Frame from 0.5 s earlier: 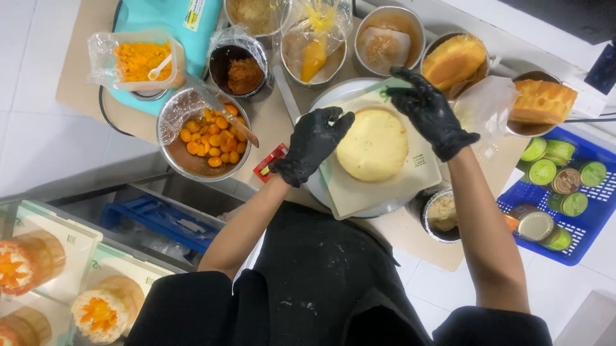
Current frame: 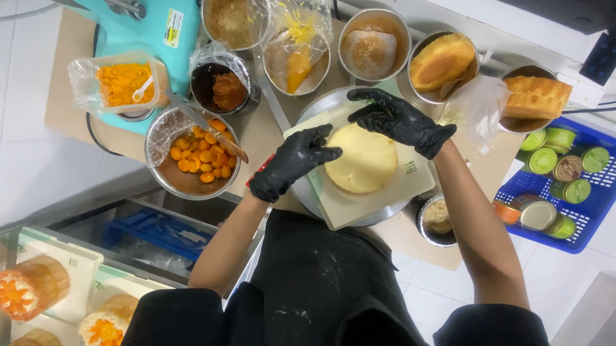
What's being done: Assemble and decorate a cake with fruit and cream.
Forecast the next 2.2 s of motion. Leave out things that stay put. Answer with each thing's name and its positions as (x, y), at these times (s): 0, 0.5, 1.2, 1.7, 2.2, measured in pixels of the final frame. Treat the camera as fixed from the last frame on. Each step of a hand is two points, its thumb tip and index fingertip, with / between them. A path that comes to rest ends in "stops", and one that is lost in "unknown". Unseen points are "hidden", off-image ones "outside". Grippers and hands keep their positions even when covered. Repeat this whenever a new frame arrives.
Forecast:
left hand: (340, 151)/(330, 129) (315, 160)/(315, 146) (345, 154)/(330, 133) (344, 145)/(340, 125) (342, 141)/(346, 121)
right hand: (363, 123)/(356, 92) (362, 121)/(355, 94) (359, 122)/(353, 95) (366, 122)/(360, 94) (370, 122)/(368, 97)

